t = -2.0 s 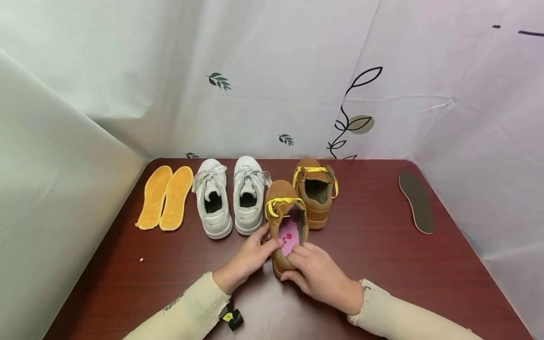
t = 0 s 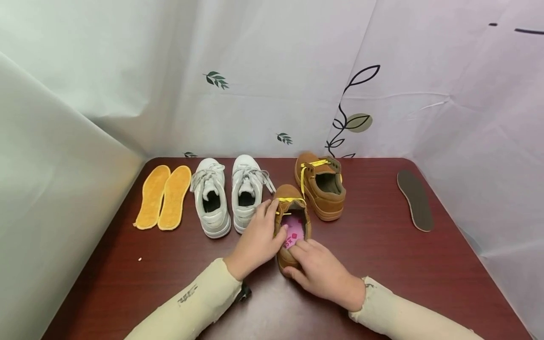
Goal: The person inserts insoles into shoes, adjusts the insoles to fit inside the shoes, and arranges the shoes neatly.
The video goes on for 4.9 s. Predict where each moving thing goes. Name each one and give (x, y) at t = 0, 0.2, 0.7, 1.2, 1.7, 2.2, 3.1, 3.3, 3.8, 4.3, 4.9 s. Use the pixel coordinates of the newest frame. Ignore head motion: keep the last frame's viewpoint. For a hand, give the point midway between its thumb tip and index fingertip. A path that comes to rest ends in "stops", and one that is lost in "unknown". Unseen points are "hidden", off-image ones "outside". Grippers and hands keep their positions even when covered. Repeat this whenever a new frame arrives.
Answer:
dark olive insole: (416, 200) (416, 200) (416, 200) (416, 200) (413, 197) (404, 202) (399, 211) (396, 212) (384, 206) (350, 242) (316, 261)
right hand: (282, 268) (285, 266) (285, 263) (345, 203) (409, 194) (402, 200) (396, 205) (394, 209) (384, 205) (345, 238) (313, 256)

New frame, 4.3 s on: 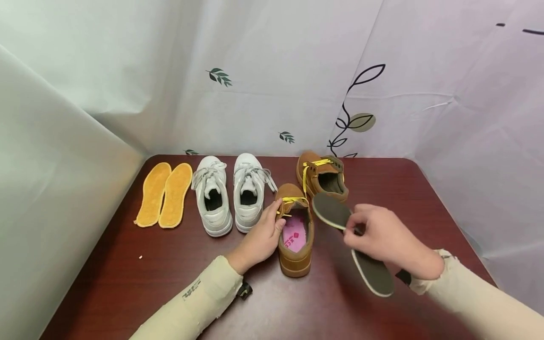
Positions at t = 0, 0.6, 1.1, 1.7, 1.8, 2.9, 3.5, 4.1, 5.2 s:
dark olive insole: (354, 243) (321, 261) (303, 244) (302, 251) (302, 251) (302, 237) (301, 238) (296, 230) (297, 220)
right hand: (349, 238) (317, 256) (299, 239) (297, 259) (298, 258) (293, 242) (295, 246) (291, 241) (288, 238)

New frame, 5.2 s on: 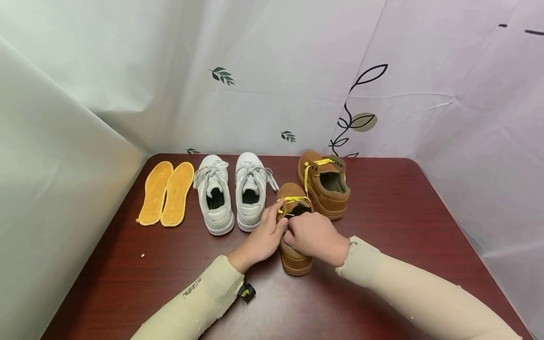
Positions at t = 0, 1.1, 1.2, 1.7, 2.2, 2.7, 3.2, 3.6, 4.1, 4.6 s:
brown shoe with yellow laces: (294, 225) (296, 226) (296, 226) (297, 226) (296, 225) (296, 226) (298, 225) (309, 205) (335, 176) (368, 153)
dark olive insole: (299, 219) (298, 227) (298, 226) (299, 226) (297, 227) (297, 227) (301, 229) (314, 212) (340, 188) (371, 166)
left hand: (282, 211) (283, 210) (282, 211) (282, 211) (282, 211) (276, 215) (279, 226) (287, 211) (310, 185) (342, 175)
right hand: (291, 237) (289, 257) (287, 255) (284, 257) (289, 262) (295, 273) (301, 275) (310, 260) (335, 230) (361, 207)

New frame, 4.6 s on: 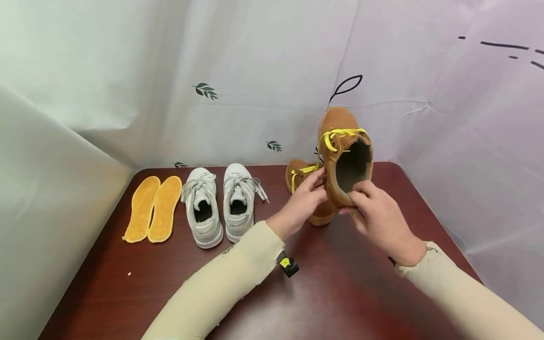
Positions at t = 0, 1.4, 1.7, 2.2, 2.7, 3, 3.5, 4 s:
brown shoe with yellow laces: (345, 158) (356, 182) (348, 186) (344, 187) stops
left hand: (325, 180) (348, 213) (342, 223) (332, 241) (304, 246) (292, 250) (271, 244) (251, 234)
right hand: (344, 210) (357, 212) (348, 212) (342, 210) (341, 209) (342, 206) (330, 203) (276, 221)

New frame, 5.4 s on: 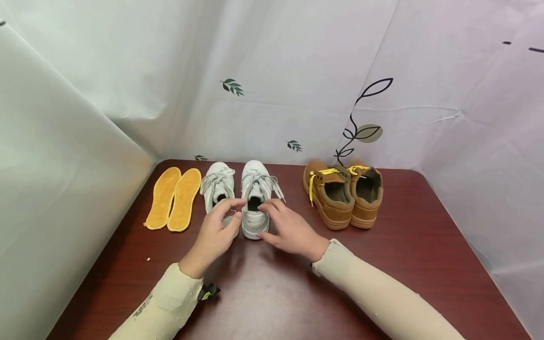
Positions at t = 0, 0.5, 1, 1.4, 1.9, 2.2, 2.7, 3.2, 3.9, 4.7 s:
white sneaker: (256, 199) (256, 200) (259, 201) (267, 200) (277, 199) (280, 204) (285, 220) (287, 229) stops
left hand: (238, 210) (239, 210) (239, 209) (242, 207) (252, 198) (258, 199) (265, 214) (269, 223) (275, 218) (284, 216)
right hand: (254, 223) (249, 225) (252, 232) (261, 236) (274, 244) (279, 255) (282, 273) (283, 275) (282, 272) (283, 269)

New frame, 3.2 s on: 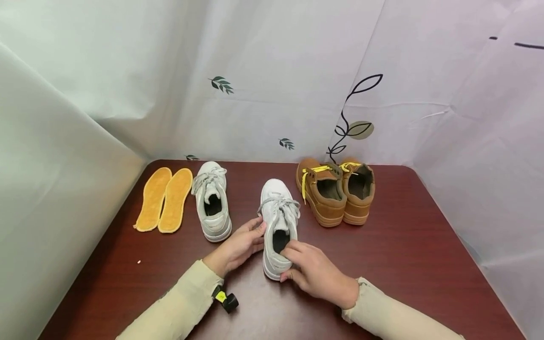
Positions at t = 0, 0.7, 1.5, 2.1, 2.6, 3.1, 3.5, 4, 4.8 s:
left hand: (261, 223) (267, 217) (276, 215) (275, 215) (273, 220) (271, 216) (273, 215) (272, 224) (174, 189)
right hand: (275, 275) (274, 272) (275, 268) (278, 219) (286, 218) (285, 222) (284, 213) stops

